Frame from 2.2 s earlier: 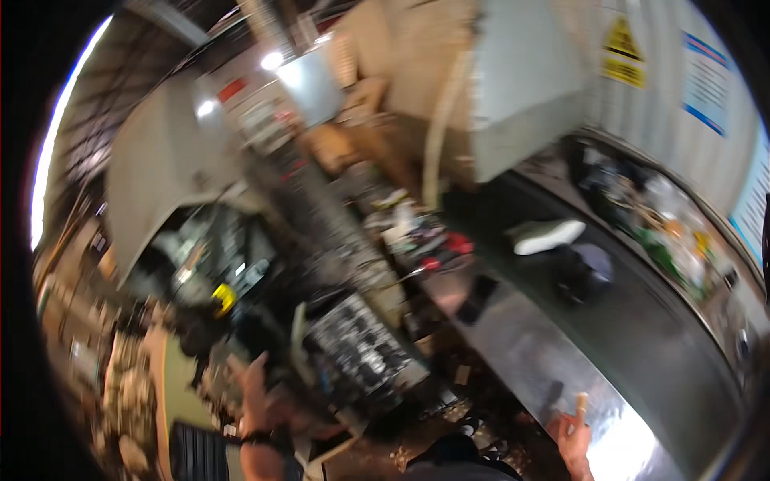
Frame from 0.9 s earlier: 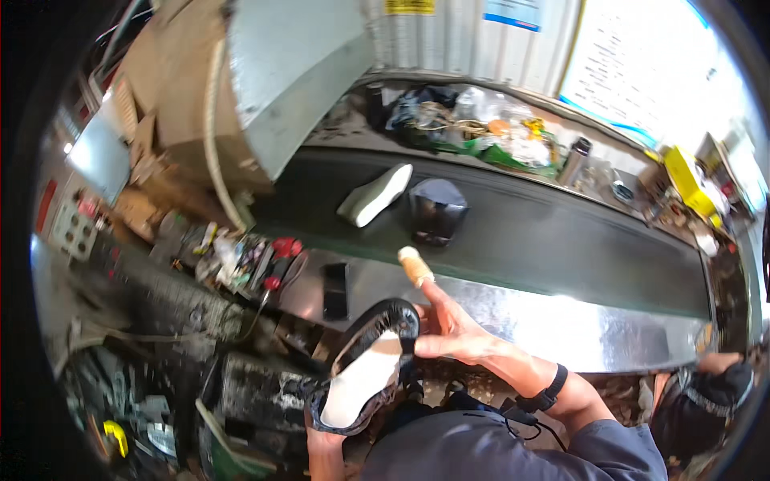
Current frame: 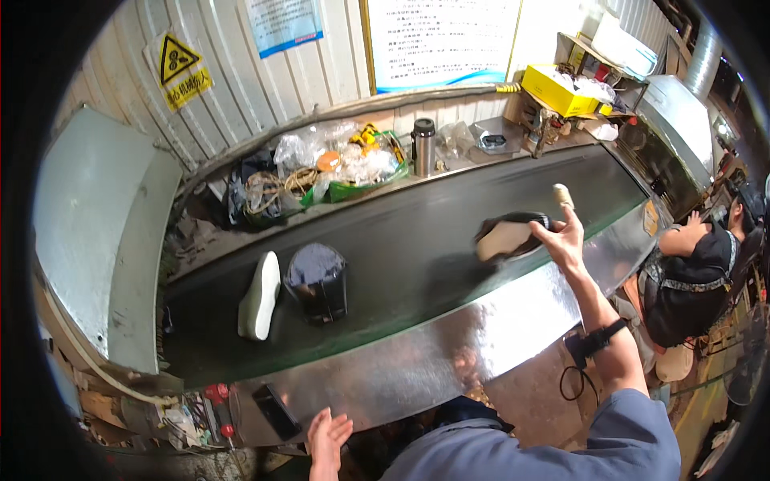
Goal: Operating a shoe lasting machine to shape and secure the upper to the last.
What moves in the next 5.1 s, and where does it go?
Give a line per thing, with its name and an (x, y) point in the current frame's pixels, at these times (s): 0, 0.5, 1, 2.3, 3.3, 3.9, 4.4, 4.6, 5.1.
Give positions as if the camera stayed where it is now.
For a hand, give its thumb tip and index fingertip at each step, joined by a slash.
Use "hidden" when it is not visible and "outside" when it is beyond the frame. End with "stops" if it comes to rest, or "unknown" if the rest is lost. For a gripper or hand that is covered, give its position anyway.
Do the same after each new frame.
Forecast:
black lasted boot with beige insole: (511, 238) (563, 202) stops
crumpled clear plastic bag: (363, 165) (363, 165) (363, 165) (355, 140) (354, 142) (348, 131) (348, 129) (355, 138) (349, 137)
left hand: (326, 413)/(328, 409) (330, 380)/(323, 378) (391, 204)/(386, 191) (353, 163)/(367, 149) (384, 171)/(385, 162) (367, 151)/(379, 146) (373, 151)/(378, 147) (384, 165)/(385, 157) (375, 169)/(371, 162)
right hand: (536, 223)/(556, 198) (488, 271)/(495, 258) (478, 291)/(485, 272) (491, 289)/(493, 269) (491, 289)/(495, 264) (492, 292)/(494, 266) (494, 304)/(495, 276) (494, 304)/(495, 278) (492, 292)/(493, 267)

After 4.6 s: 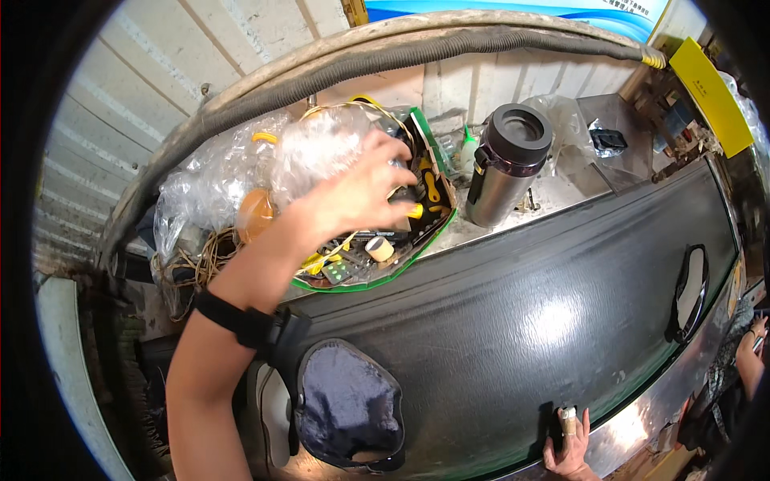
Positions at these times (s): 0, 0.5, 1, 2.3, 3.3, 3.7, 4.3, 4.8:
crumpled clear plastic bag: (320, 150) (308, 144) (305, 152) (328, 137) (326, 141) (306, 111) (303, 110) (317, 168)
yellow and green screwdriver: (411, 210) (407, 201) (413, 175) hidden hidden hidden hidden hidden
left hand: (400, 204)/(402, 179) (380, 207)/(372, 190) (386, 187)/(396, 173) (397, 194)/(390, 172) (367, 172)/(387, 155) (351, 167)/(383, 150) (350, 168)/(380, 151) (386, 181)/(383, 163)

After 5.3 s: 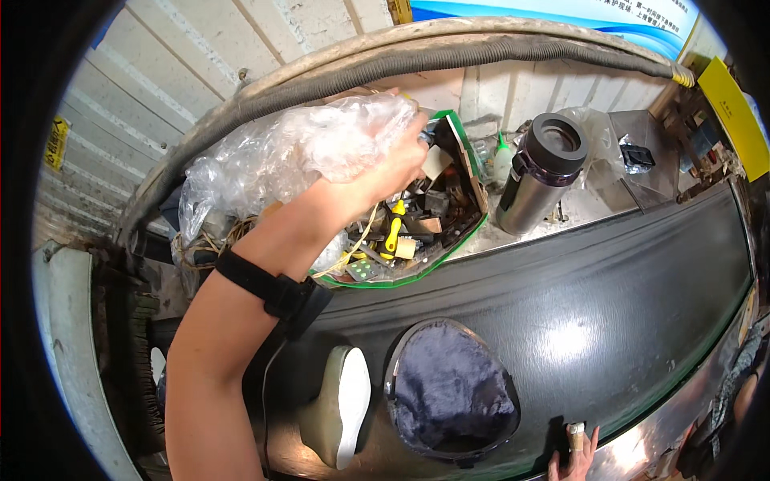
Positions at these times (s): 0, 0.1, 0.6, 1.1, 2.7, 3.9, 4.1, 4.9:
crumpled clear plastic bag: (353, 138) (363, 144) (348, 192) (337, 175) (276, 172) (300, 203) (311, 204) (456, 421)
left hand: (420, 174)/(413, 154) (425, 189)/(426, 168) (399, 243)/(410, 221) (386, 252)/(418, 227) (347, 229)/(355, 213) (434, 218)/(430, 210) (448, 210)/(438, 198) (498, 259)/(484, 222)
right hand: (559, 452)/(579, 427) (559, 453)/(580, 428) (559, 453)/(577, 429) (560, 452)/(579, 428) (552, 459)/(572, 434) (548, 461)/(569, 437) (542, 464)/(568, 438) (555, 452)/(573, 429)

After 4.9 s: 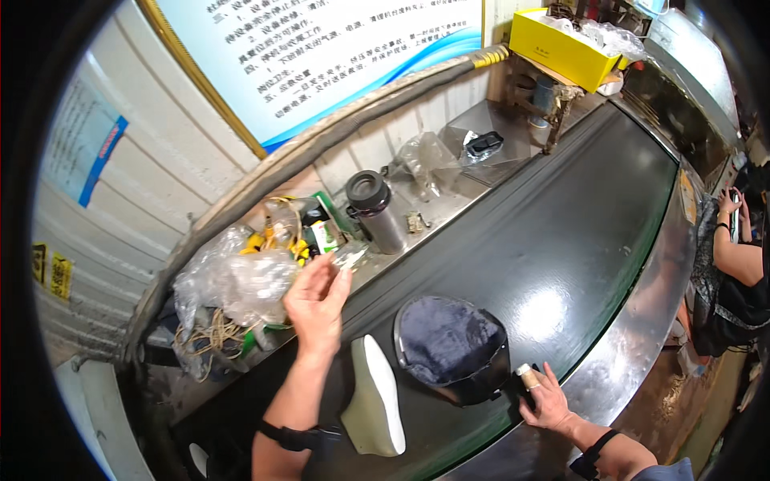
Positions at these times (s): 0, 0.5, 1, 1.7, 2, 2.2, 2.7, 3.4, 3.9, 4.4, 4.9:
green shoe last with white insole: (374, 399) (374, 399) (374, 399) (374, 399) (374, 399) (374, 399) (374, 399) (393, 382) outside outside hidden
black boot upper with fur lining: (452, 350) (452, 350) (452, 350) (452, 350) (452, 350) (452, 350) (452, 350) (452, 350) (521, 359) (553, 453) outside
crumpled clear plastic bag: (259, 286) (259, 286) (259, 286) (259, 286) (286, 293) (287, 279) (301, 264) (297, 283) stops
small metal part in clear packet: (349, 256) (380, 268) (357, 275) hidden hidden hidden hidden hidden hidden hidden hidden
left hand: (344, 273)/(333, 257) (352, 274)/(382, 272) (340, 280)/(352, 285) (364, 271)/(365, 268) (306, 287)/(295, 275) (321, 265)/(318, 254) (328, 263)/(324, 252) (417, 433)/(368, 399) outside outside outside
right hand: (524, 401)/(525, 375) (521, 399)/(522, 375) (522, 399)/(523, 373) (530, 398)/(532, 371) (525, 398)/(527, 371) (522, 400)/(523, 373) (522, 396)/(527, 372) (510, 369)/(535, 341) (571, 382)/(581, 346) (615, 463)/(607, 443) outside

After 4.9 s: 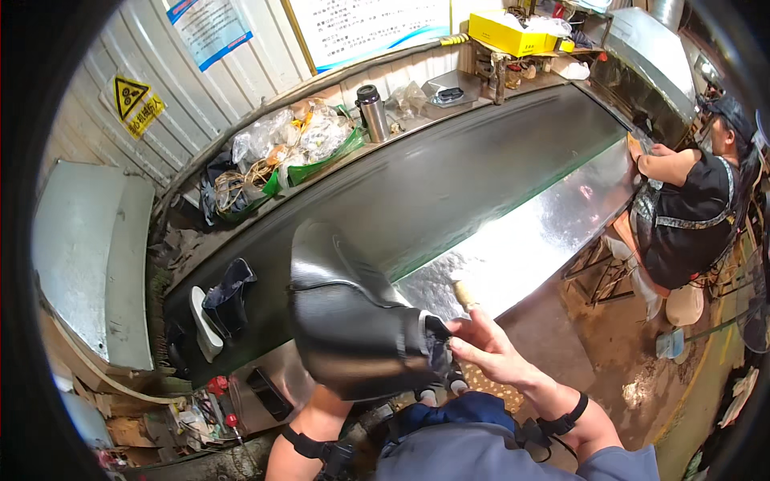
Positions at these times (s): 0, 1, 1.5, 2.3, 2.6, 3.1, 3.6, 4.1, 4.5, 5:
green shoe last with white insole: hidden hidden (428, 347) (454, 357) (453, 353) (453, 352) (451, 356) hidden hidden hidden
black boot upper with fur lining: (359, 319) (412, 330) (403, 317) (414, 336) (416, 334) (415, 334) (416, 337) (407, 321) (415, 316) (404, 327)
left hand: (390, 315)/(391, 298) (338, 281)/(378, 286) (363, 275)/(360, 278) (358, 302)/(360, 307) (391, 305)/(365, 304) (384, 305)/(362, 308) (375, 308)/(358, 308) (375, 305)/(352, 303) stops
right hand: (456, 348)/(451, 306) (482, 366)/(474, 336) (433, 379)/(470, 327) (458, 381)/(458, 346) (457, 377)/(456, 349) (450, 373)/(451, 337) (447, 379)/(440, 340) (465, 390)/(444, 336) (451, 393)/(440, 341) (444, 398)/(438, 346)

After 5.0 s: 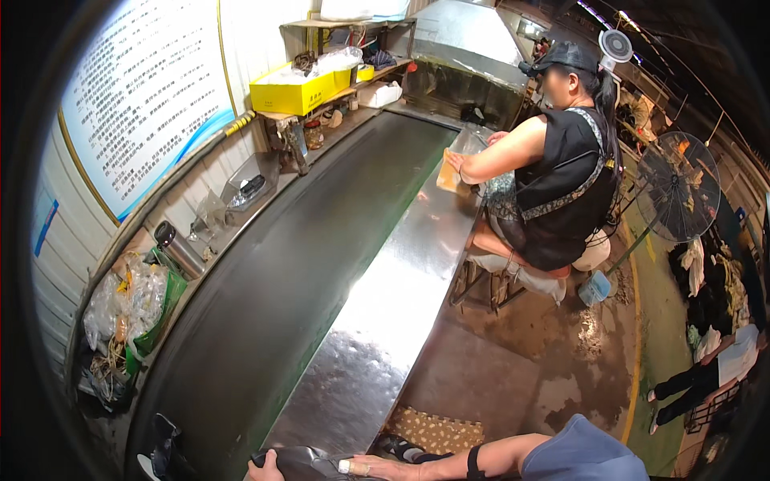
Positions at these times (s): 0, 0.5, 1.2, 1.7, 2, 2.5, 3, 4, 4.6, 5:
black boot upper with fur lining: (307, 465) (304, 462) (302, 461) (302, 457) (302, 457) (301, 456) outside hidden hidden hidden
left hand: (272, 452)/(253, 455) (271, 454)/(251, 461) (271, 453)/(251, 461) (269, 451)/(251, 455) (270, 451)/(251, 459) (269, 450)/(254, 456) outside/(257, 479) unknown
right hand: outside/(347, 470) outside/(345, 473) outside/(346, 470) outside/(344, 468) outside/(344, 469) outside/(343, 469) outside unknown

